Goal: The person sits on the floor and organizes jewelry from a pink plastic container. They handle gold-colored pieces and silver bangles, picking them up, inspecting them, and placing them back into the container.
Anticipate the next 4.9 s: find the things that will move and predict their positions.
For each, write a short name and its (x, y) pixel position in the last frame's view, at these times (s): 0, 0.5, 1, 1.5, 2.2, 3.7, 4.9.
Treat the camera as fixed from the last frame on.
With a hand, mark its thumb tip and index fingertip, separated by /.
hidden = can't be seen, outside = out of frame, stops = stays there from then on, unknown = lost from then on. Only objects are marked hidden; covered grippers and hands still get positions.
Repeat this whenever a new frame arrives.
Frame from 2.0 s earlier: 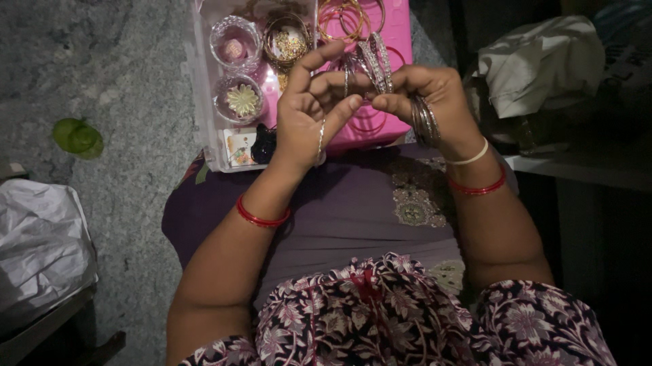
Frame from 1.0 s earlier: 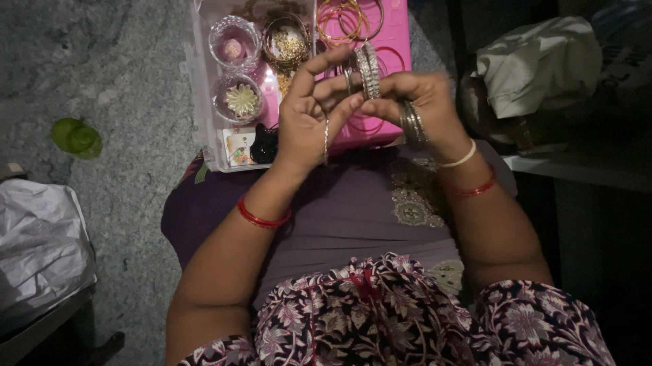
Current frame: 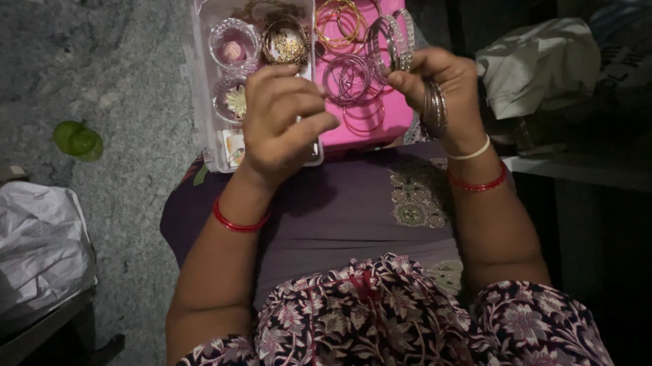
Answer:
stone-studded silver bangles: (393, 45) (367, 80) (368, 79) (375, 67) (380, 30) (359, 73) (349, 79)
bunch of thin dark metal bangles: (434, 110) (429, 127) (432, 125) (433, 120) (397, 96) (421, 116) (404, 123)
thin silver bangles: (316, 150) (327, 134) (325, 127) (323, 128) (309, 124) (326, 120) (342, 135)
left hand: (330, 119)/(329, 122) (354, 97)/(342, 86) (343, 91)/(337, 77) (343, 91)/(337, 75) (324, 76)/(314, 69) (343, 94)/(340, 81) (361, 102)/(364, 90)
right hand: (392, 76)/(400, 79) (380, 117)/(383, 113) (383, 115)/(387, 113) (385, 105)/(386, 101) (370, 68)/(376, 57) (376, 101)/(370, 92) (366, 117)/(364, 107)

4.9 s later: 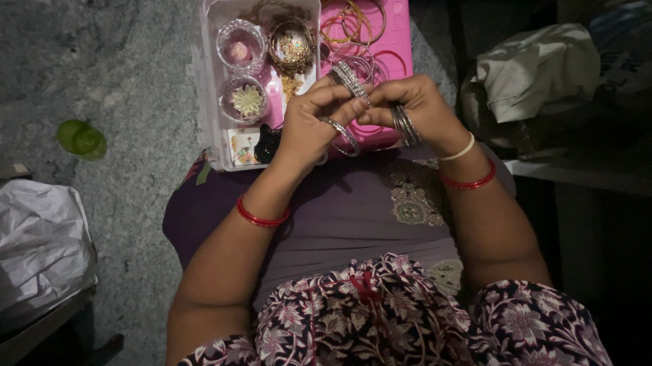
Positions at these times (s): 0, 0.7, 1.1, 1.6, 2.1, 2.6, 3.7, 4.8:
stone-studded silver bangles: (349, 81) (357, 73) (361, 68) (366, 64) (361, 69) (352, 80) (304, 62) (325, 74)
bunch of thin dark metal bangles: (404, 125) (412, 120) (414, 119) (416, 117) (413, 120) (405, 125) (385, 103) (415, 103)
thin silver bangles: (342, 137) (338, 132) (334, 131) (334, 132) (333, 128) (339, 135) (317, 124) (325, 127)
left hand: (361, 105)/(365, 93) (352, 98)/(360, 97) (352, 96)/(360, 95) (351, 97)/(361, 90) (351, 95)/(358, 93) (361, 110)/(362, 96) (330, 85)/(321, 97) (349, 96)/(341, 100)
right hand: (367, 119)/(364, 110) (371, 109)/(370, 99) (372, 105)/(371, 97) (375, 100)/(375, 92) (371, 106)/(372, 97) (369, 118)/(364, 110) (379, 86)/(366, 73) (385, 68)/(390, 63)

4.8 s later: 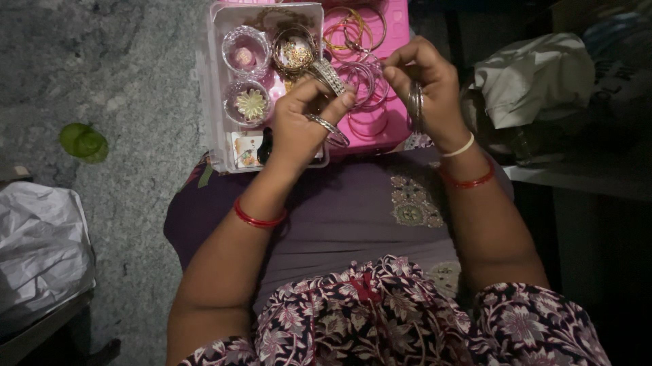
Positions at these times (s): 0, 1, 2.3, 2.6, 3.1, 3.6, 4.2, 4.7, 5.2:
stone-studded silver bangles: (327, 77) (333, 83) (347, 79) (350, 81) (350, 77) (351, 76) (362, 75) stops
bunch of thin dark metal bangles: (416, 107) (405, 112) (392, 127) (389, 129) stops
thin silver bangles: (327, 129) (333, 132) (345, 118) (344, 114) (342, 114) stops
left hand: (350, 99)/(342, 103) (357, 104)/(352, 102) (355, 108)/(356, 105) (352, 102)/(360, 101) (353, 103)/(354, 105) (352, 98)/(360, 99) (352, 98)/(363, 99) (352, 100)/(362, 92) (351, 100)/(357, 96)
right hand: (386, 72)/(390, 67) (387, 78)/(393, 71) (363, 113)/(370, 105) (362, 115)/(368, 105) (362, 110)/(368, 104) (360, 110)/(366, 102) (361, 107)/(372, 101) (359, 109)/(365, 98) (360, 107)/(367, 99)

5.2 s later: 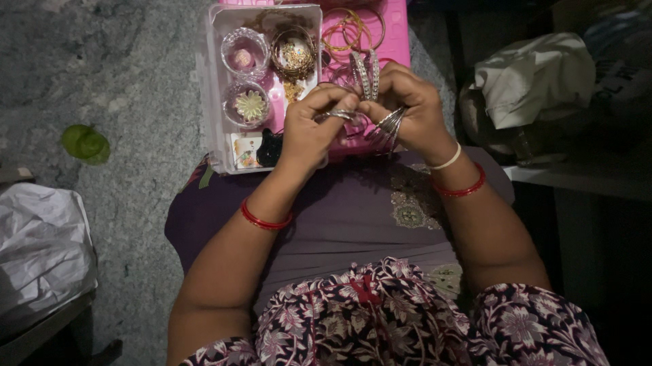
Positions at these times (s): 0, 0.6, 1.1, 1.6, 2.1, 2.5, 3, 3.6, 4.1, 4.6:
stone-studded silver bangles: (365, 75) (387, 57) (366, 85) (361, 94) (362, 95) (357, 106) (371, 148) (367, 118) (356, 107) (384, 77)
bunch of thin dark metal bangles: (386, 128) (403, 114) (402, 130) (405, 134) (407, 135) (409, 114) (410, 133) (416, 135) (396, 144) (415, 126)
thin silver bangles: (338, 117) (332, 115) (323, 115) (328, 121) (326, 121) (329, 124) (349, 154) (345, 142) (335, 128) (337, 128)
left hand: (351, 102)/(356, 98) (346, 102)/(349, 98) (339, 103)/(333, 79) (344, 111)/(337, 78) (343, 109)/(338, 90) (340, 114)/(338, 100) (363, 154)/(375, 140) (357, 136)/(353, 122) (346, 121)/(341, 105) (362, 121)/(348, 87)
right hand: (360, 109)/(367, 100) (378, 91)/(396, 88) (372, 122)/(379, 111) (374, 130)/(379, 120) (374, 128)/(378, 117) (386, 93)/(385, 86) (386, 112)/(379, 101) (383, 128)/(384, 122) (364, 144)/(364, 130) (386, 111)/(392, 99)

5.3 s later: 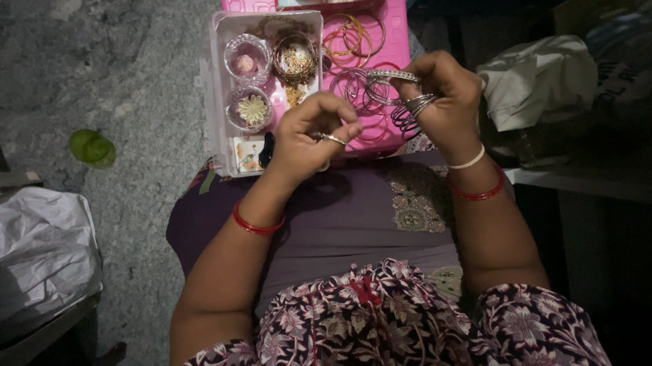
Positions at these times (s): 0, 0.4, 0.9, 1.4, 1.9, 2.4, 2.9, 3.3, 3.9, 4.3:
stone-studded silver bangles: (392, 83) (369, 89) (342, 105) (346, 107) (326, 95) (324, 96) (324, 94) (322, 94) (327, 93) (345, 107)
bunch of thin dark metal bangles: (412, 112) (397, 128) (401, 129) (401, 130) (397, 120) (400, 120) (404, 120) (407, 120) (433, 100) (433, 90)
thin silver bangles: (329, 139) (345, 156) (336, 151) (357, 165) (342, 138) (342, 136) (342, 136) (342, 136) (341, 140) (349, 162)
small set of thin metal bangles: hidden hidden hidden hidden (376, 104) (376, 103) (374, 104) (376, 103) (380, 99) (399, 136)
left hand: (357, 129)/(349, 121) (362, 135)/(353, 104) (353, 127)/(356, 87) (383, 155)/(382, 138) (360, 125)/(363, 117) (361, 123)/(362, 115) (359, 122)/(361, 116) (359, 121)/(361, 114) (363, 128)/(366, 121) (376, 156)/(378, 149)
right hand: (399, 78)/(408, 74) (372, 111)/(383, 94) (370, 118)/(380, 97) (371, 114)/(377, 89) (388, 104)/(375, 91) (395, 92)/(381, 84) (385, 92)/(384, 86) (396, 88)/(394, 82) (434, 55)/(432, 56) (431, 48)/(431, 50)

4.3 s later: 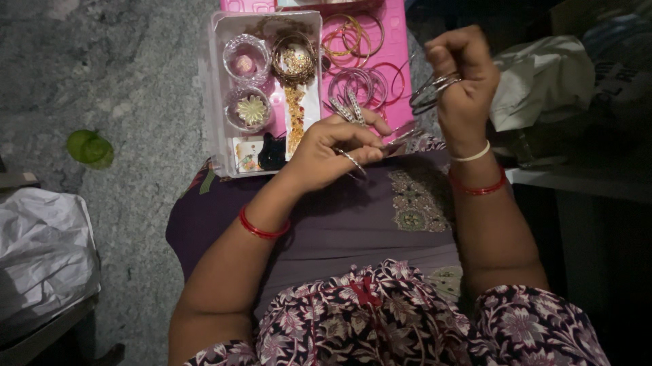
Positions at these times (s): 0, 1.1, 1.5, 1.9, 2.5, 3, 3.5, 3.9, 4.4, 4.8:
stone-studded silver bangles: (346, 108) (329, 96) (327, 96) (340, 104) (340, 104) (341, 106) (334, 103) (337, 104) (337, 104) (339, 109)
bunch of thin dark metal bangles: (434, 91) (427, 94) (418, 78) (388, 66) (388, 75) (377, 86) (394, 72) (385, 80) (382, 84) (378, 95)
thin silver bangles: (350, 163) (348, 149) (346, 146) (352, 157) stops
small set of thin metal bangles: (400, 136) (382, 106) (380, 102) (394, 122) (396, 122) (399, 129) (395, 126) (395, 123) (394, 123) (396, 128)
left hand: (377, 157)/(379, 149) (366, 134)/(367, 127) (366, 129)/(368, 122) (375, 145)/(378, 140) (377, 148)/(377, 142) stops
right hand: (432, 49)/(432, 51) (410, 67)/(422, 54) (405, 78)/(416, 58) (404, 82)/(409, 58) (402, 90)/(407, 65) (401, 97)/(402, 76) (421, 77)/(416, 71) (413, 82)/(410, 73) (410, 87)/(411, 74) (404, 94)/(396, 81)

